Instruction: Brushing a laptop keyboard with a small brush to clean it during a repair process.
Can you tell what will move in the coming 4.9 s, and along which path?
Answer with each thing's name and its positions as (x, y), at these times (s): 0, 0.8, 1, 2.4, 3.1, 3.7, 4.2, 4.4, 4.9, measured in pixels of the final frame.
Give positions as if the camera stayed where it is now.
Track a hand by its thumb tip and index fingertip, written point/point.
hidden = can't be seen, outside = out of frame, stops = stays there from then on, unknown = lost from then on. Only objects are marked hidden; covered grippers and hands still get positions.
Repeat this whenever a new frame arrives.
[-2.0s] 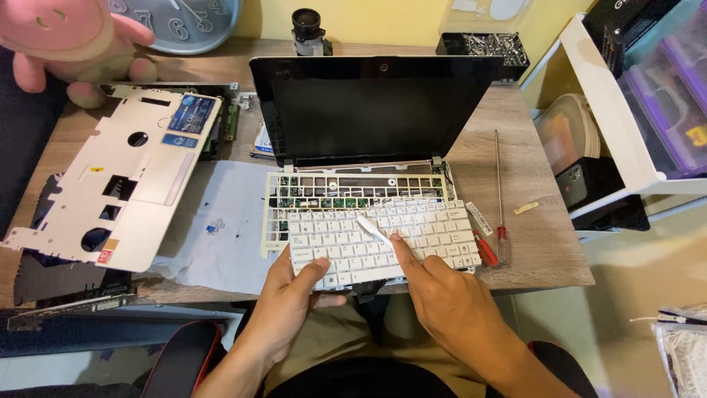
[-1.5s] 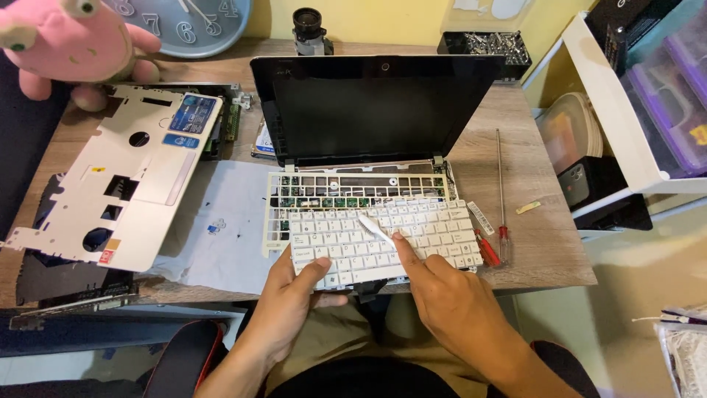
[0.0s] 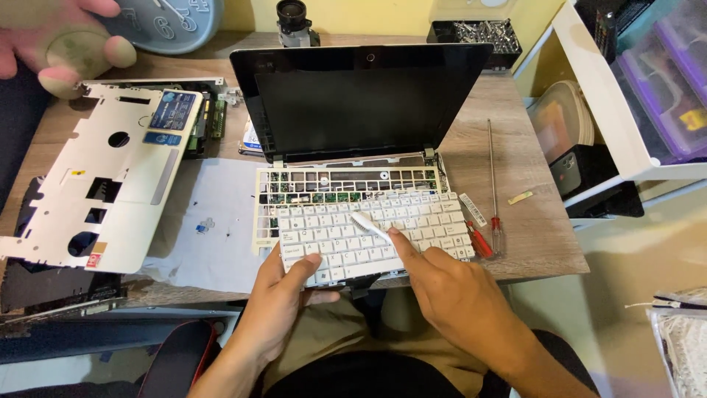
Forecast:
white and pink toothbrush: (386, 238) (446, 299) (444, 298) (455, 260) (411, 278) (423, 265) (464, 248) (445, 261) (449, 260)
right hand: (416, 271)/(393, 229) (452, 329)/(449, 291) (444, 327)/(440, 288) (458, 311)/(447, 271) (444, 316)/(429, 282) (443, 311)/(426, 277) (466, 300)/(459, 255) (456, 307)/(445, 266) (455, 305)/(451, 265)

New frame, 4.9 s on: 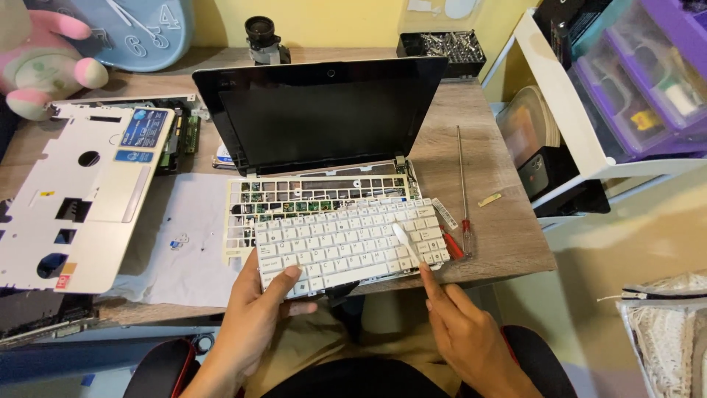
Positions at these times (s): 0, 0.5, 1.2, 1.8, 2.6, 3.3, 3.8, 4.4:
white and pink toothbrush: (418, 263) (515, 217) (464, 182) stops
white laptop keyboard: (352, 245) (322, 225) (334, 242) (393, 225) (449, 211) (424, 217) (382, 244) (375, 245)
cream keyboard grid frame: (321, 213) (321, 213) (321, 213) (321, 213) (299, 216) (332, 244) (368, 249) (364, 254)
left hand: (294, 269)/(292, 242) (249, 265)/(247, 230) (247, 276)/(246, 235) (228, 240)/(212, 211) (212, 233)/(216, 205) (190, 261)/(198, 219) (254, 266)/(252, 224) (264, 262)/(263, 226)
right hand: (433, 306)/(426, 267) (519, 252)/(522, 214) (503, 242)/(480, 207) (491, 241)/(484, 210) (540, 226)/(525, 190) (530, 234)/(524, 198) (496, 247)/(488, 213) (493, 250)/(485, 212)

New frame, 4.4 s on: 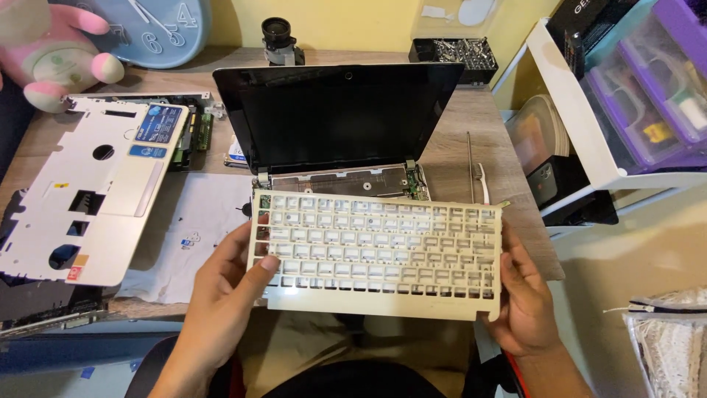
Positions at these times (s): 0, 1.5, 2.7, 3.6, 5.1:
white laptop keyboard: (384, 247) (379, 254) (393, 254) (400, 258) (390, 255)
cream keyboard grid frame: (376, 254) (379, 262) (395, 261) (401, 265) (390, 263)
left hand: (274, 258)/(273, 223) (298, 280)/(296, 237) (304, 288)/(308, 239) (303, 291)/(312, 239) (299, 291)/(305, 237)
right hand: (502, 256)/(495, 217) (484, 253)/(479, 228) (497, 251)/(496, 225) (510, 246)/(493, 227) (500, 243)/(475, 231)

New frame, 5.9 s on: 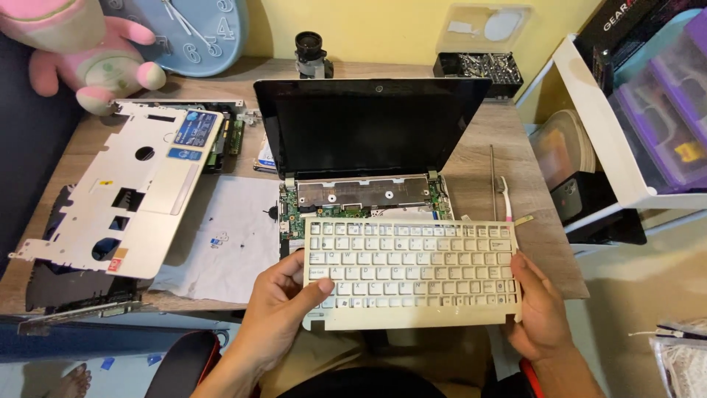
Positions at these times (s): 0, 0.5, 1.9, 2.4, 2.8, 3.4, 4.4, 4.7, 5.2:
white laptop keyboard: (411, 266) (418, 274) (418, 285) (417, 286) (418, 288) (421, 291) (379, 221) (374, 241) (367, 276)
cream keyboard grid frame: (411, 273) (420, 281) (422, 291) (422, 291) (419, 293) (422, 297) (674, 285) (484, 245) (395, 288)
left hand: (331, 282)/(338, 256) (334, 290)/(344, 265) (336, 292)/(360, 285) (338, 296)/(360, 284) (304, 268)/(349, 269) (304, 272)/(347, 274) (371, 337)/(371, 278) (404, 339)/(390, 282) (410, 365)/(386, 304)
right hand: (515, 258)/(490, 241) (528, 268)/(503, 250) (534, 264)/(499, 254) (523, 264)/(504, 254) (526, 258)/(517, 236) (544, 264)/(545, 237) outside (610, 309)/(627, 286) (485, 348)/(506, 321)

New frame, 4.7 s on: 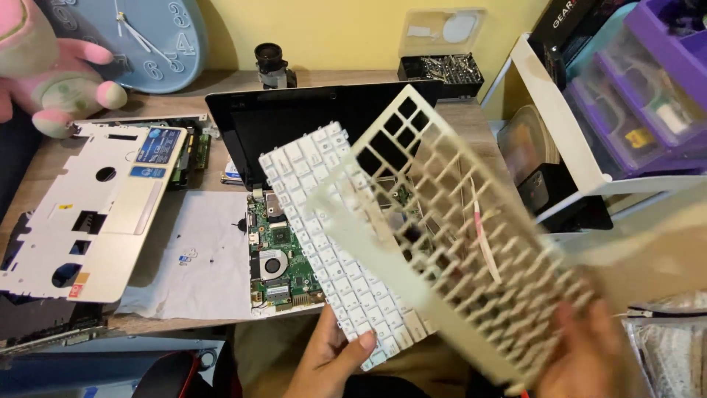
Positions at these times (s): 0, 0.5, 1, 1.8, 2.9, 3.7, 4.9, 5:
white laptop keyboard: (344, 245) (341, 280) (344, 299) (356, 230) (368, 246) (369, 258) (312, 291) (307, 292)
cream keyboard grid frame: (453, 241) (374, 290) (362, 302) (363, 227) (372, 241) (379, 234) (438, 273) (429, 296)
left hand: (377, 340)/(363, 285) (386, 366)/(364, 307) (373, 361)/(365, 310) (248, 235)/(284, 218) (266, 249)/(290, 223) (263, 238)/(297, 226) (239, 242)/(233, 213) (244, 241)/(240, 213)
right hand: (571, 293)/(587, 269) (464, 342)/(483, 313) (455, 333)/(474, 319) (452, 235)/(449, 214) (469, 235)/(469, 193) (478, 234)/(474, 197) (528, 227)/(519, 202) (509, 236)/(497, 211)

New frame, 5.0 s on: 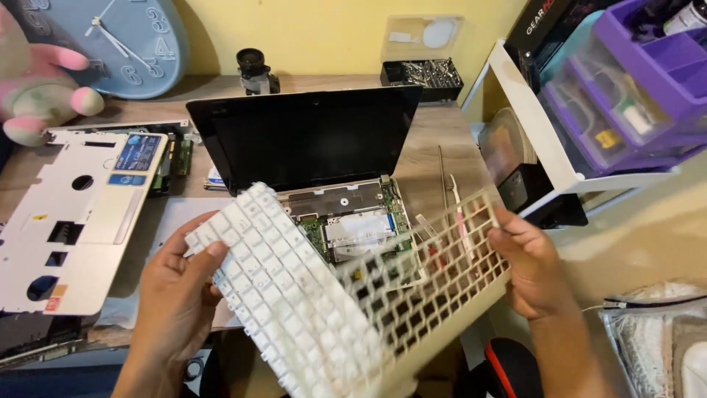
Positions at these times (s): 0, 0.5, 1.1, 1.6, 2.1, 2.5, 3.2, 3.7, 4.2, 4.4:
white laptop keyboard: (293, 296) (319, 315) (332, 266) (303, 335) (350, 299) (341, 243) (356, 258) (366, 269) (360, 267) (365, 290)
cream keyboard grid frame: (414, 296) (379, 337) (397, 295) (402, 353) (382, 217) (363, 257) (369, 276) (367, 276) (361, 272) (368, 296)
left hand: (227, 247)/(223, 219) (269, 257)/(274, 241) (249, 260)/(243, 228) (264, 252)/(268, 240) (246, 263)/(246, 220) (241, 276)/(262, 229) (255, 293)/(268, 236) (266, 274)/(287, 242) (260, 266)/(285, 243) (258, 271)/(302, 254)
right hand: (489, 235)/(477, 212) (447, 257)/(431, 243) (492, 231)/(483, 217) (437, 274)/(418, 268) (490, 248)/(478, 211) (460, 257)/(454, 227) (459, 243)/(466, 219) (458, 244)/(474, 215) (466, 237)/(438, 229) (462, 241)/(441, 237)

